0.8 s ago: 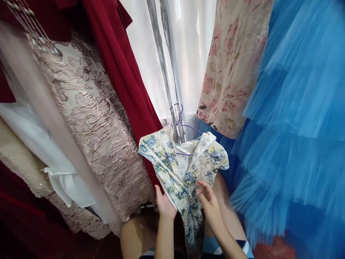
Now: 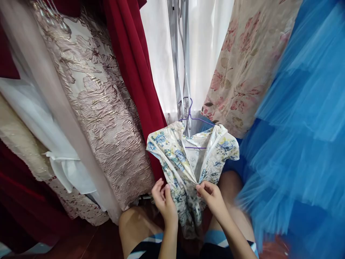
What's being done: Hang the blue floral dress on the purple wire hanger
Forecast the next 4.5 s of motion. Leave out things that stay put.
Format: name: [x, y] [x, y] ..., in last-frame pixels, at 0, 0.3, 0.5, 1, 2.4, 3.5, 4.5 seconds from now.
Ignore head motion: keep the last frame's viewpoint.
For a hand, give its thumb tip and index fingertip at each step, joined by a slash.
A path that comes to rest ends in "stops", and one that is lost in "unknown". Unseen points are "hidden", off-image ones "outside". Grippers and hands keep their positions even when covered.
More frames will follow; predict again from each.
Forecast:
blue floral dress: [189, 171] [194, 173] [194, 171] [189, 165] [188, 160] [208, 161] [211, 199]
left hand: [170, 185]/[165, 181] [197, 194]/[198, 190] [196, 193]/[195, 190] [195, 194]/[196, 193] [171, 117]/[171, 119] [194, 152]/[194, 142] [203, 186]/[203, 186]
right hand: [198, 185]/[201, 196] [198, 190]/[204, 200] [195, 190]/[201, 201] [191, 159]/[191, 168] [195, 148]/[194, 153] [199, 156]/[197, 152] [203, 174]/[201, 176]

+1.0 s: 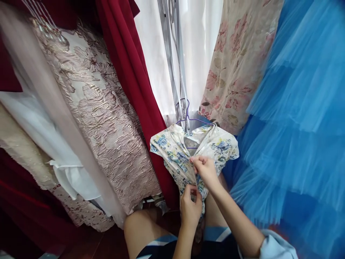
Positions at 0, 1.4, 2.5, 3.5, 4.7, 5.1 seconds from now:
blue floral dress: [190, 164] [188, 159] [208, 159] [213, 196] [189, 183] [180, 183]
left hand: [197, 192]/[198, 191] [169, 118]/[170, 121] [194, 151]/[194, 141] [204, 183]/[205, 183] [155, 166]/[156, 168] [152, 141]/[156, 145]
right hand: [191, 158]/[192, 166] [195, 147]/[194, 152] [199, 155]/[197, 150] [203, 171]/[202, 173] [199, 141]/[197, 138] [194, 144]/[197, 148]

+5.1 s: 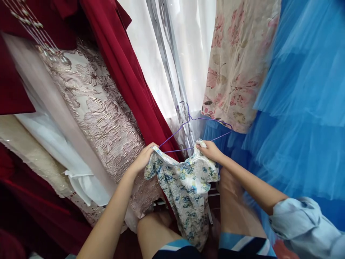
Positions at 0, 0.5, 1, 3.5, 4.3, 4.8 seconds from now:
blue floral dress: [186, 187] [187, 183] [191, 181] hidden hidden [184, 174]
purple wire hanger: [192, 131] [192, 131] [196, 131] hidden hidden [181, 134]
left hand: [156, 146]/[159, 150] [150, 150]/[155, 152] [173, 135]/[178, 136] unknown
right hand: [198, 145]/[202, 150] [199, 147]/[203, 151] [196, 151]/[200, 155] [204, 202]/[196, 174] [203, 189]/[201, 178] [195, 181]/[197, 179]

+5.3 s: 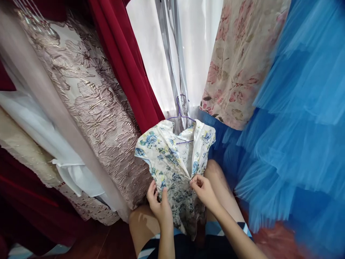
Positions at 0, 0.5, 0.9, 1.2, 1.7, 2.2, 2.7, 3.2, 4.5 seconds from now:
blue floral dress: [178, 171] [185, 163] [187, 163] [186, 159] [183, 166] [176, 162] [182, 184] [208, 190] [173, 175]
left hand: [164, 187]/[155, 181] [193, 188]/[195, 184] [195, 186]/[196, 187] [192, 191]/[195, 189] [181, 129]/[182, 132] [131, 133]/[134, 137] [168, 151]/[170, 154] [202, 195]/[205, 185] [153, 125]/[158, 120]
right hand: [191, 181]/[193, 186] [193, 184]/[196, 190] [183, 137]/[184, 142] [183, 128]/[183, 133] [184, 131]/[185, 135] [185, 160]/[187, 162] [184, 182]/[181, 167] [202, 158]/[202, 162] [191, 153]/[193, 157]

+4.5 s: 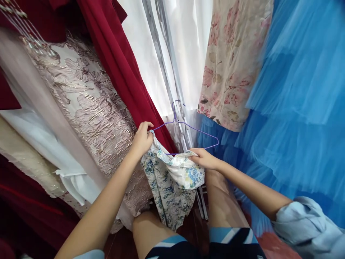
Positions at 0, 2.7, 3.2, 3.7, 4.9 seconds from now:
blue floral dress: [171, 181] [182, 174] [187, 164] [191, 170] [196, 166]
purple wire hanger: [182, 134] hidden hidden [181, 123] [181, 123]
right hand: [189, 158]/[192, 161] [184, 203]/[188, 178] [204, 191]/[198, 176] [200, 182]/[199, 177] [201, 187]/[203, 194]

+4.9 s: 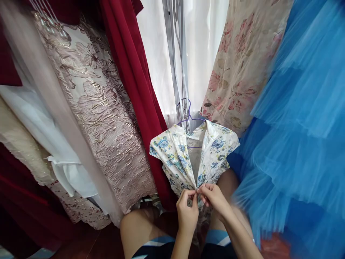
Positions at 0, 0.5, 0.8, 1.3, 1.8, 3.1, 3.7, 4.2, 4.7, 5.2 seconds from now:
blue floral dress: [194, 167] [191, 166] [190, 163] [190, 169] [189, 164] [209, 171] [214, 187] [196, 200] [184, 184] [178, 180]
left hand: [194, 195]/[196, 196] [198, 195]/[201, 197] [188, 173]/[189, 166] [187, 128]/[188, 132] [143, 134]/[146, 137] [215, 159]/[217, 166] [220, 174]/[213, 181] [178, 185]/[169, 192] [142, 180]/[146, 181] [142, 159]/[145, 159]
right hand: [198, 189]/[200, 196] [192, 135]/[194, 141] [190, 134]/[190, 138] [192, 139]/[193, 143] [197, 170]/[198, 173] [207, 184]/[203, 179] [210, 188]/[212, 192] [219, 181]/[220, 182] [202, 145]/[199, 146] [200, 144]/[200, 149]

